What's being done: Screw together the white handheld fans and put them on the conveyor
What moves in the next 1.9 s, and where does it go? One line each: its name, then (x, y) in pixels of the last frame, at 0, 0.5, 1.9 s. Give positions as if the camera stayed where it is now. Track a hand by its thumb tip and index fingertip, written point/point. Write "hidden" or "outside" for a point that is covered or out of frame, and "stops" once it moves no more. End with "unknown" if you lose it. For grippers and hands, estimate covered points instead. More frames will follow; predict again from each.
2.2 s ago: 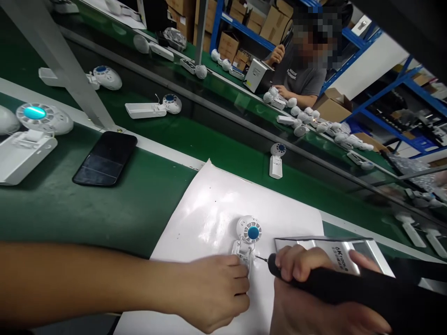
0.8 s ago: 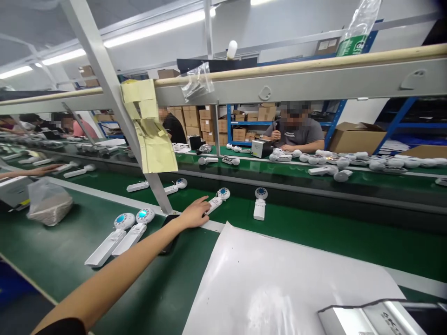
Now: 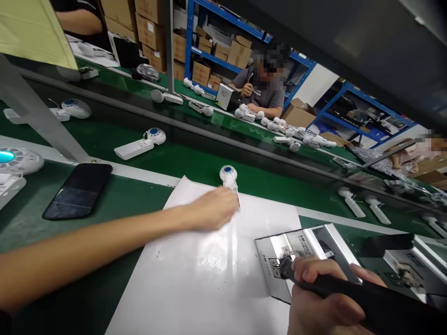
black electric screwdriver: (363, 298) (294, 249) (316, 258)
white handheld fan: (230, 186) (219, 251) (218, 255)
left hand: (232, 214)/(231, 215) (233, 324)/(225, 312) (229, 323)/(226, 314)
right hand: (366, 313)/(361, 269) (298, 273)/(279, 226) (321, 277)/(295, 235)

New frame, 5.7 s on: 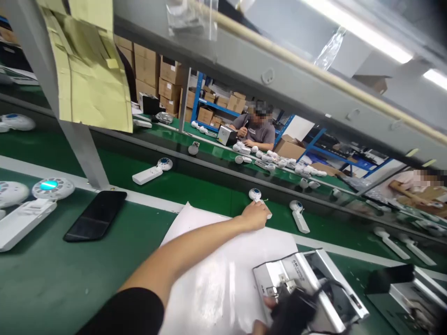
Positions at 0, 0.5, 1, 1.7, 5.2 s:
black electric screwdriver: hidden (326, 294) (277, 278) (272, 263) (312, 300)
white handheld fan: (259, 203) (220, 283) (234, 290) (231, 284) (158, 179)
white handheld fan: (299, 216) (299, 216) (299, 216) (299, 216) (226, 248)
left hand: (274, 220)/(273, 212) outside outside outside (233, 301)/(229, 299)

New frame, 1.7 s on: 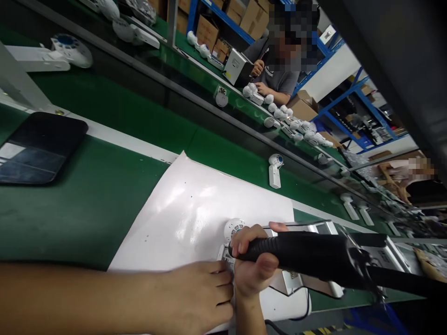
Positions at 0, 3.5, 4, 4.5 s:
black electric screwdriver: (311, 254) (351, 298) (308, 252) (355, 287)
white handheld fan: (230, 246) outside stops
white handheld fan: (275, 171) (235, 218) (229, 249) (232, 249)
left hand: (213, 328)/(220, 311) (232, 261)/(228, 259) (220, 323)/(218, 310) (217, 326)/(217, 317)
right hand: (278, 260)/(275, 228) (388, 322)/(324, 291) (314, 270)/(285, 226) (329, 299)/(313, 242)

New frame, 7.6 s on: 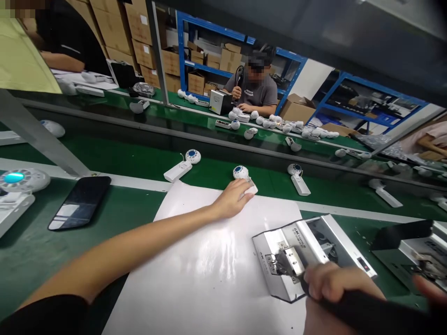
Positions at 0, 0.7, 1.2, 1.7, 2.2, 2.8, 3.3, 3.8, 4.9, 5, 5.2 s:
black electric screwdriver: hidden (270, 248) (261, 236) (255, 240) (328, 274) (305, 272) (332, 269) (285, 258) (345, 286) (354, 291) (368, 298)
white handheld fan: (244, 181) (222, 255) (221, 255) (221, 253) (223, 257) (223, 258) (223, 258) (223, 258) (216, 164) (211, 163) (171, 165)
white handheld fan: (298, 179) (298, 179) (298, 179) (298, 179) (298, 179) (298, 179) (298, 179) (298, 179) (298, 179) (298, 179) (179, 158)
left hand: (253, 196)/(254, 193) (224, 332)/(224, 323) (225, 334)/(223, 326) outside/(225, 325) outside/(221, 327) outside/(221, 328) outside/(221, 327) outside/(223, 328) (232, 183)/(234, 174) (224, 179)/(225, 170) (192, 176)/(195, 168)

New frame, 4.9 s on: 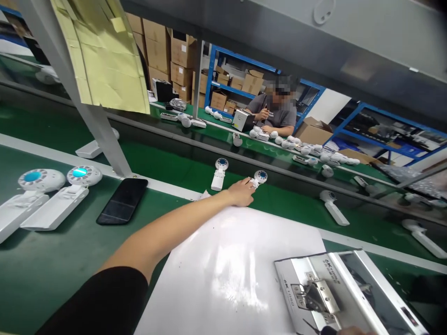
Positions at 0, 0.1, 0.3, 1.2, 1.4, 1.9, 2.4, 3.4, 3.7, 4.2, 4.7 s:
black electric screwdriver: (408, 333) outside outside (347, 314) (323, 290) (295, 257) (373, 307) (320, 273) (384, 325) (391, 326) outside
white handheld fan: (255, 182) (254, 182) (220, 180) stops
white handheld fan: (219, 173) (219, 173) (214, 171) (247, 273) (247, 277) (243, 275) (247, 276) (248, 276) (228, 205) (134, 147) (134, 147)
white handheld fan: (334, 207) (334, 207) (334, 207) (334, 207) (334, 207) (334, 207) (334, 207) (334, 207) (334, 207) (334, 207) (251, 197)
left hand: (255, 200)/(256, 191) (247, 195)/(248, 186) (218, 188)/(220, 180) outside outside outside outside outside (226, 234)/(222, 233) (235, 192)/(237, 180) (257, 215)/(254, 218)

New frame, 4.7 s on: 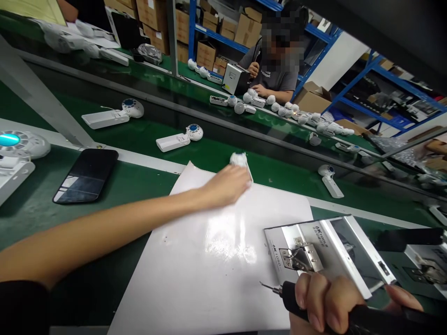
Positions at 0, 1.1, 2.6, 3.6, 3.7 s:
black electric screwdriver: (367, 319) (285, 221) (314, 239) (395, 291) (384, 282)
white handheld fan: (242, 168) (225, 240) (227, 242) (207, 151) (205, 147)
left hand: (247, 187)/(245, 190) (228, 322)/(235, 306) (230, 321)/(231, 308) (202, 166)/(201, 165) (199, 161)/(196, 159)
right hand: outside (259, 235)/(258, 212) (311, 250)/(289, 222) outside/(399, 256) (406, 295)/(391, 252)

